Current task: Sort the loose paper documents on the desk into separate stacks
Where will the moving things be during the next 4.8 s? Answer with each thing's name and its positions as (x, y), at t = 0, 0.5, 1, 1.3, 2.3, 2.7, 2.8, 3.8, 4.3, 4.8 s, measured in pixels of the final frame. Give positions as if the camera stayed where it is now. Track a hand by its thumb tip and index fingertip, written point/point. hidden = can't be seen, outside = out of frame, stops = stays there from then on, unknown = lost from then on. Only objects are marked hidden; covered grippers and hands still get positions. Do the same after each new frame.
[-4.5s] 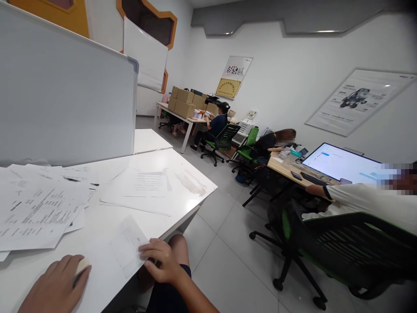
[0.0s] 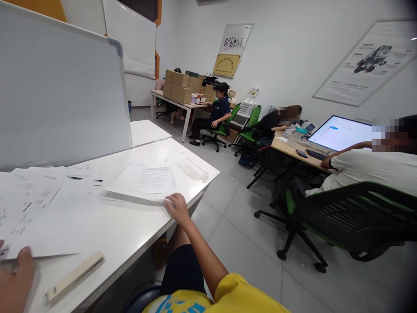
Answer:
cream stapler: (76, 276) (76, 276) (76, 276) (76, 276) (76, 276) hidden hidden hidden (93, 266) (93, 266)
blank white sheet: (134, 188) (134, 186) (146, 165) (157, 179) (132, 209) (41, 228) (53, 228) (129, 232) (133, 233) (134, 231)
right hand: (165, 201)/(164, 199) (180, 195)/(177, 196) (188, 186)/(185, 185) (180, 194)/(174, 191) (171, 204)/(168, 203) (180, 196)/(181, 190) (177, 197)/(182, 189) (140, 251)/(140, 244) (135, 254)/(137, 253) (137, 253)/(139, 252)

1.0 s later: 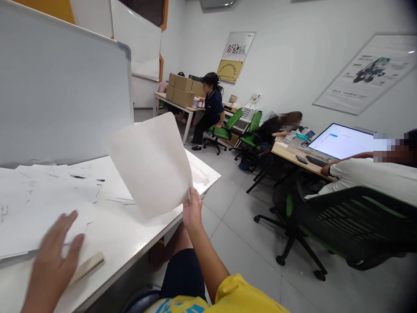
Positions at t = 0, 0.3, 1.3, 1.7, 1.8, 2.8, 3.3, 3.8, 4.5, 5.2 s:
cream stapler: (86, 268) (86, 268) (86, 268) hidden hidden hidden (92, 265) (93, 265) (102, 262) (98, 264)
blank white sheet: (151, 165) (160, 180) (136, 209) (50, 223) (60, 224) (133, 232) (136, 232) (137, 231) (151, 234) (142, 243)
left hand: (94, 227)/(88, 207) (142, 203)/(139, 198) (128, 214)/(130, 214) (75, 241)/(87, 250) unknown
right hand: (191, 187)/(187, 187) (182, 195)/(176, 193) (173, 205)/(169, 204) (182, 197)/(183, 192) (179, 199)/(183, 191) (142, 251)/(141, 245) (137, 255)/(138, 253) (138, 253)/(140, 253) (148, 262)/(148, 264) (133, 267)/(133, 259)

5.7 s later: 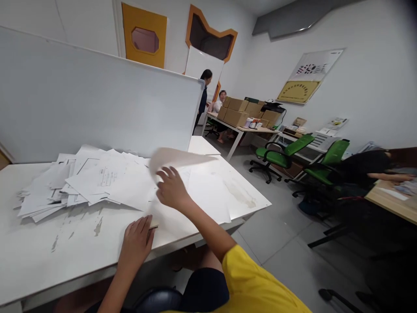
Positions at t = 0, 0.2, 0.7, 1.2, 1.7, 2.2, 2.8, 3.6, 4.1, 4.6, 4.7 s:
cream stapler: (152, 226) (153, 227) (154, 226) (154, 222) (153, 224) (154, 222) (154, 222) (155, 220) stops
blank white sheet: (179, 159) (118, 171) (110, 174) stops
sheet with round stamp and QR code: (210, 193) (210, 193) (210, 193) (216, 197) (199, 194) (187, 218) (184, 224) (180, 225) (179, 224) (182, 218) (180, 219)
left hand: (152, 229)/(153, 217) (153, 229)/(153, 218) (152, 229)/(155, 216) (152, 228)/(153, 216) (151, 227)/(153, 216) (151, 228)/(153, 216) (154, 228)/(155, 213) (153, 227)/(155, 212) (153, 227)/(156, 212) stops
right hand: (158, 191)/(156, 191) (126, 193)/(125, 194) (160, 208)/(160, 190) (211, 213)/(206, 213) (231, 188)/(224, 194) (218, 203)/(216, 210) (213, 202)/(212, 203) (211, 201)/(209, 199) (210, 200)/(209, 199) (207, 199)/(206, 196) (207, 199)/(206, 196)

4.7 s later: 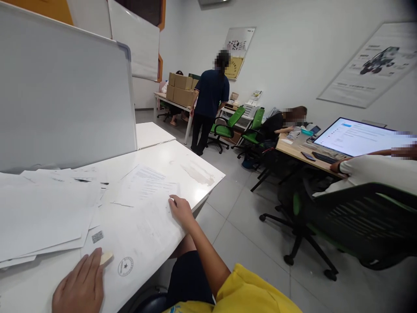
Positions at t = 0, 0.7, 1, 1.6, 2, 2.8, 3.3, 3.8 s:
sheet with round stamp and QR code: (138, 243) (144, 241) (149, 240) (159, 213) (167, 202) (40, 184) outside outside
right hand: (168, 200)/(168, 196) (185, 200)/(178, 196) (199, 204)/(192, 202) (212, 201)/(207, 198) (217, 198)/(212, 196) (128, 187)/(129, 185) (66, 199)/(76, 193) (119, 205)/(125, 192)

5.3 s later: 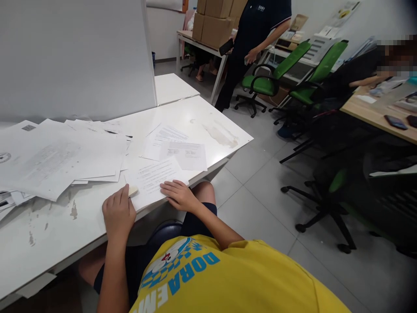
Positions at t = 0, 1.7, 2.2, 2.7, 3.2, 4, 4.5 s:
cream stapler: (132, 191) (120, 192) (118, 194) (119, 197) (113, 198) (119, 196) (121, 195)
white sheet with text paragraphs: (155, 180) (142, 185) (148, 183) (83, 159) (36, 165) (43, 162) (43, 162)
grayish half-size printed slip: (184, 156) (184, 156) (184, 156) (184, 156) (184, 156) (188, 170) (153, 184)
left hand: (128, 199)/(128, 186) (117, 201)/(122, 180) (124, 196)/(117, 184) (123, 197)/(117, 189) (119, 193)/(113, 192) (124, 195)/(116, 188) (125, 196)/(118, 189)
right hand: (167, 197)/(159, 191) (159, 192)/(154, 188) (174, 183)/(165, 179) (83, 146)/(65, 129) (54, 179)/(80, 165) (186, 189)/(182, 177) (158, 204)/(152, 200)

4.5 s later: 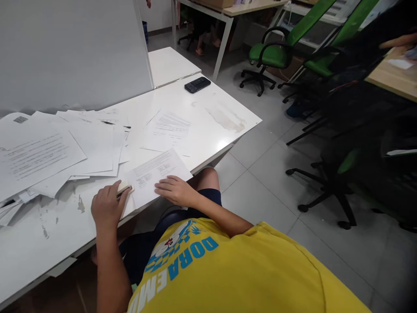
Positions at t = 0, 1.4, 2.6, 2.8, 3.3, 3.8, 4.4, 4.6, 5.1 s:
grayish half-size printed slip: (155, 177) (152, 175) (150, 180) (148, 177) (60, 129) (55, 153) stops
small white printed form: (155, 135) (155, 135) (155, 135) (156, 136) (158, 139) (160, 141) (157, 172) (151, 174) (155, 173)
right hand: (162, 196)/(155, 192) (166, 186)/(159, 185) (159, 195)/(152, 193) (164, 186)/(156, 185) (68, 145)/(59, 144) (147, 157)/(148, 137) (170, 186)/(161, 185) (165, 189)/(157, 190) (167, 187)/(160, 185)

